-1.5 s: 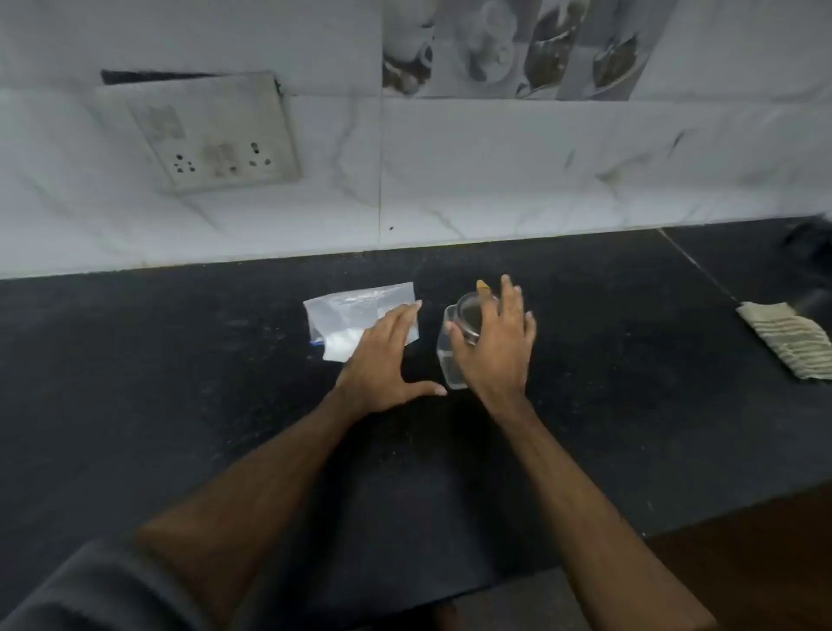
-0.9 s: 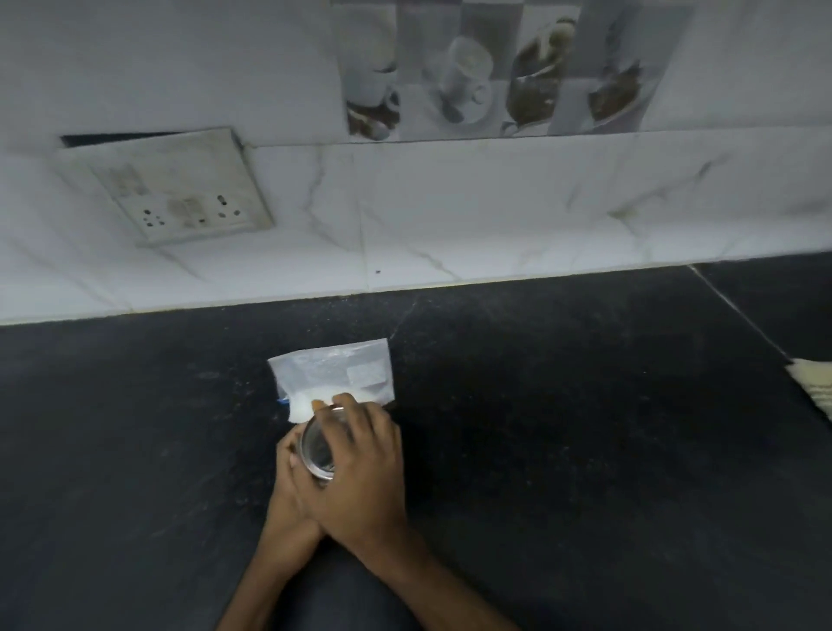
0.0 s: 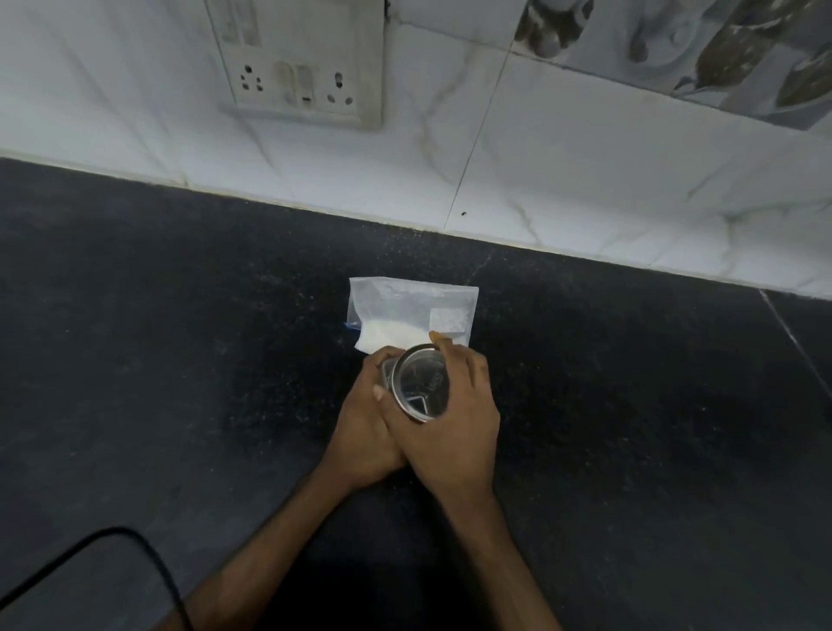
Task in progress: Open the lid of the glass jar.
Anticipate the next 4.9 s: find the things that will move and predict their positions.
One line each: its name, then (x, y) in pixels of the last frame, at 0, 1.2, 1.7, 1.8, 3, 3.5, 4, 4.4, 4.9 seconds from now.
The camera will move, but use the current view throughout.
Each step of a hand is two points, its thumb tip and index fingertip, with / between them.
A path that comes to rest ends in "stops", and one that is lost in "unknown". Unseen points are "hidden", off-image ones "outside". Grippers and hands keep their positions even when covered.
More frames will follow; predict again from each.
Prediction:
clear glass jar: (408, 397) (377, 389) (378, 390) (379, 391) (371, 402) (371, 399) (367, 404) (375, 406) (377, 405)
round metal-rimmed jar lid: (425, 383) (392, 374) (391, 373) (392, 374) (376, 387) (378, 384) (374, 388) (382, 389) (382, 383)
left hand: (438, 415)/(415, 347) (399, 442)/(384, 343) (398, 444)/(388, 342) (387, 448)/(387, 347) (392, 433)/(382, 350) (391, 441)/(379, 349) (389, 450)/(384, 355) (401, 424)/(392, 339) (409, 434)/(384, 337)
right hand: (377, 388)/(431, 331) (352, 400)/(395, 350) (355, 403)/(395, 354) (357, 408)/(394, 355) (346, 398)/(353, 350) (334, 398)/(362, 343) (340, 415)/(343, 347) (358, 411)/(360, 340) (350, 393)/(378, 324)

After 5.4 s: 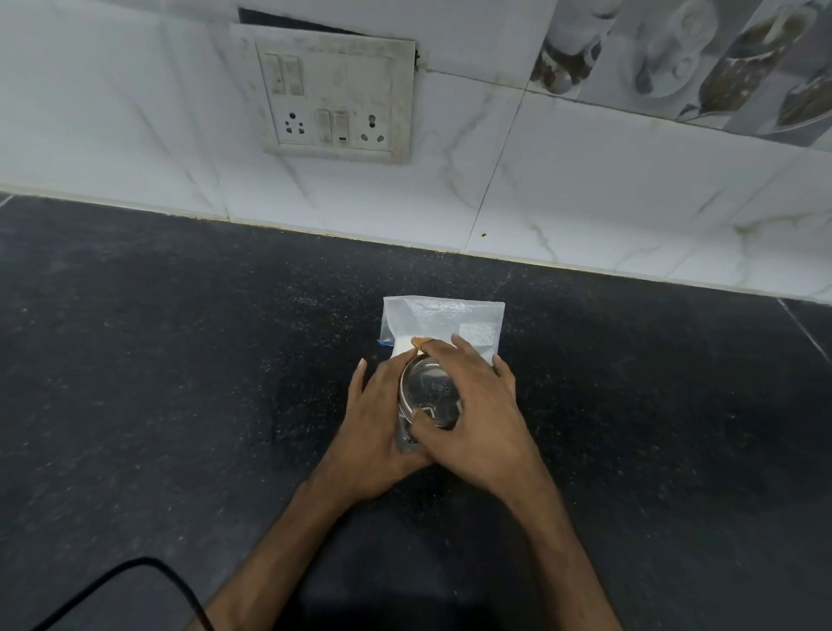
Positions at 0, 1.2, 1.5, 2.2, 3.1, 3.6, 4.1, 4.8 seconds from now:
clear glass jar: (425, 410) (428, 407) (426, 406) (428, 405) (427, 408) (424, 411) (420, 410) (441, 406)
round metal-rimmed jar lid: (432, 390) (436, 387) (434, 388) (438, 388) (434, 392) (432, 391) (423, 393) (550, 444)
right hand: (410, 411)/(417, 340) (404, 415)/(440, 309) (403, 414)/(426, 319) (416, 408)/(437, 319) (416, 411)/(416, 348) (413, 422)/(405, 327) (433, 419)/(386, 338) (509, 453)/(546, 477)

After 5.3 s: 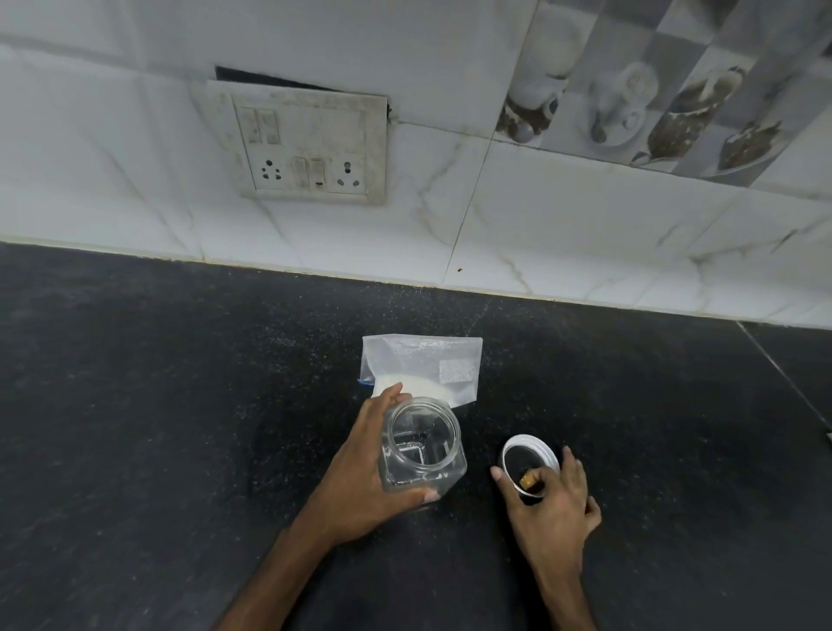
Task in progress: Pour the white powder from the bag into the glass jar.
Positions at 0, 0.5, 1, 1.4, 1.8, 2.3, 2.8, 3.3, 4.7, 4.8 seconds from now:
zip bag of white powder: (420, 368) (419, 367) (422, 360) (422, 355) (423, 297) (401, 303) (433, 309) (403, 291) (483, 351) (488, 350)
left hand: (439, 498)/(405, 383) (404, 422)/(364, 341) (386, 317)/(373, 344) (371, 316)/(375, 332) (352, 262)/(340, 238) (389, 191)/(399, 184) (389, 179)/(401, 164) (354, 181)/(364, 177) (466, 299)/(450, 287) (458, 275)/(448, 275)
right hand: (493, 478)/(518, 493) (475, 321)/(468, 353) (462, 322)/(457, 334) (453, 337)/(455, 316) (468, 299)/(478, 289) (463, 215)/(479, 185) (420, 227)/(431, 165) (504, 267)/(526, 234) (518, 221)/(558, 192) (521, 220)/(560, 194)

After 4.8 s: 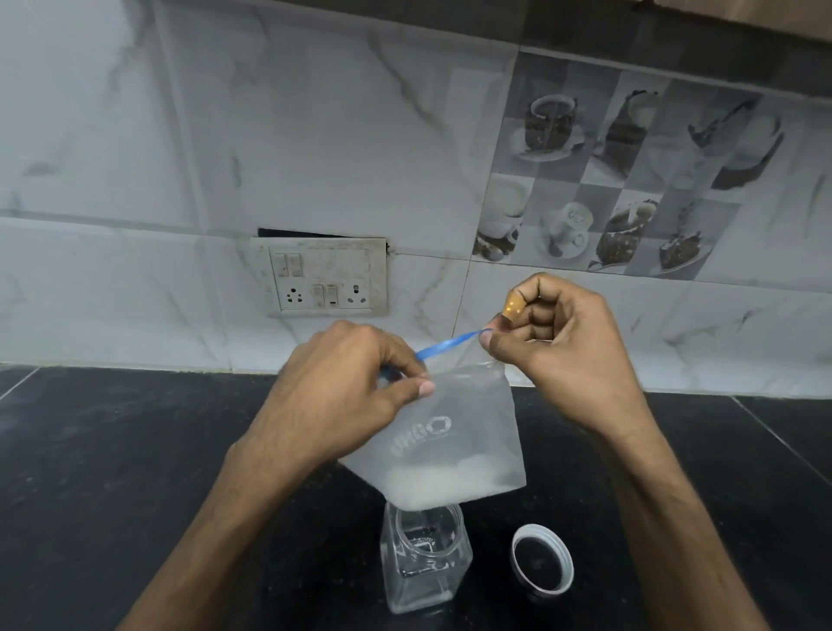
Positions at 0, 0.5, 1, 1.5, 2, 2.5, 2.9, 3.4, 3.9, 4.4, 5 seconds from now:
zip bag of white powder: (445, 432) (435, 414) (416, 400) (425, 404) (499, 442) (527, 482) (507, 473) (506, 476) (494, 475) (500, 481) (495, 494)
left hand: (437, 379)/(431, 378) (435, 339)/(429, 336) (364, 358)/(366, 355) (373, 370)/(373, 365) (433, 428)/(435, 421) (449, 487)/(456, 486) (430, 484)/(437, 479) (424, 484)/(434, 477) (419, 484)/(426, 477) (414, 488)/(424, 481) (413, 492)/(422, 485)
right hand: (480, 336)/(501, 319) (449, 517)/(457, 494) (524, 416)/(526, 410) (544, 406)/(543, 400) (630, 414)/(625, 402) (635, 450)/(639, 434) (603, 442)/(605, 424) (606, 445)/(614, 427) (598, 438)/(593, 426) (584, 466)/(580, 454) (570, 477)/(587, 451)

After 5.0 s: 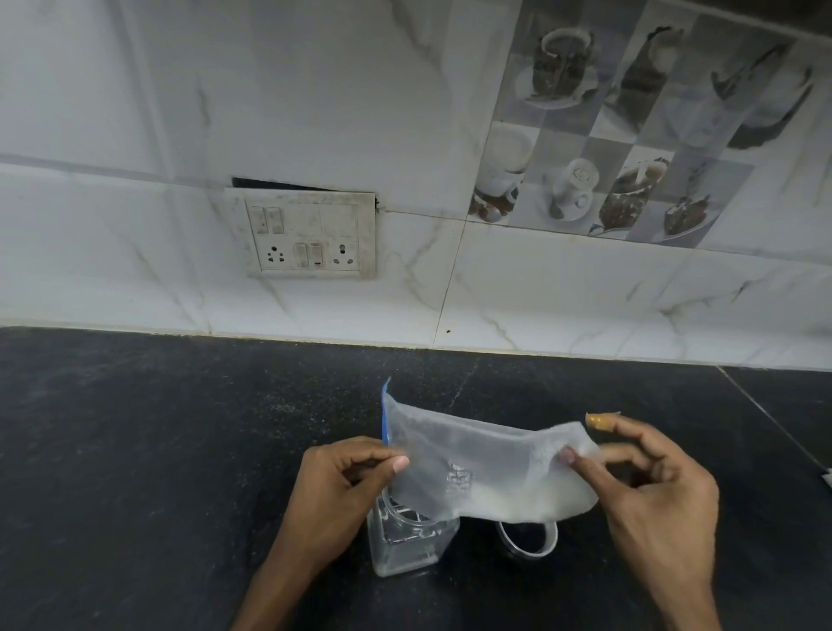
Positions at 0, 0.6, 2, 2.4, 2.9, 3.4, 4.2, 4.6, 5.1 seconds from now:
zip bag of white powder: (486, 466) (492, 459) (481, 449) (483, 451) (481, 451) (487, 452) stops
right hand: (565, 450)/(585, 423) (570, 466)/(582, 434) (575, 444)/(598, 410) (575, 438)/(599, 413) (582, 437)/(608, 413) (591, 430)/(616, 411) (596, 427)/(623, 403) (599, 421)/(622, 396) (594, 418)/(622, 392)

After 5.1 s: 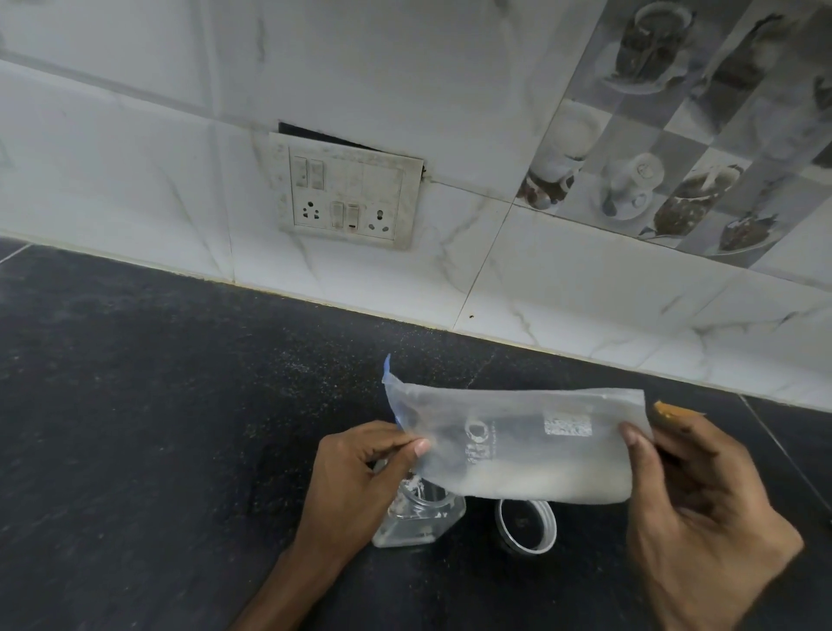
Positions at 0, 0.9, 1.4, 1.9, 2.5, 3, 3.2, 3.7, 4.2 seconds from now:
left hand: (422, 443)/(431, 439) (424, 446)/(431, 441) (424, 448)/(434, 441) (422, 444)/(431, 438) (441, 496)/(435, 432) (406, 456)/(423, 430) (400, 453)/(422, 440) (424, 462)/(423, 458) (422, 461)/(424, 462)
right hand: (640, 429)/(675, 406) (644, 437)/(675, 416) (641, 435)/(678, 414) (642, 437)/(674, 419) (631, 432)/(670, 412) (625, 421)/(666, 404) (623, 420)/(657, 399) (619, 419)/(651, 399) (593, 464)/(637, 415)

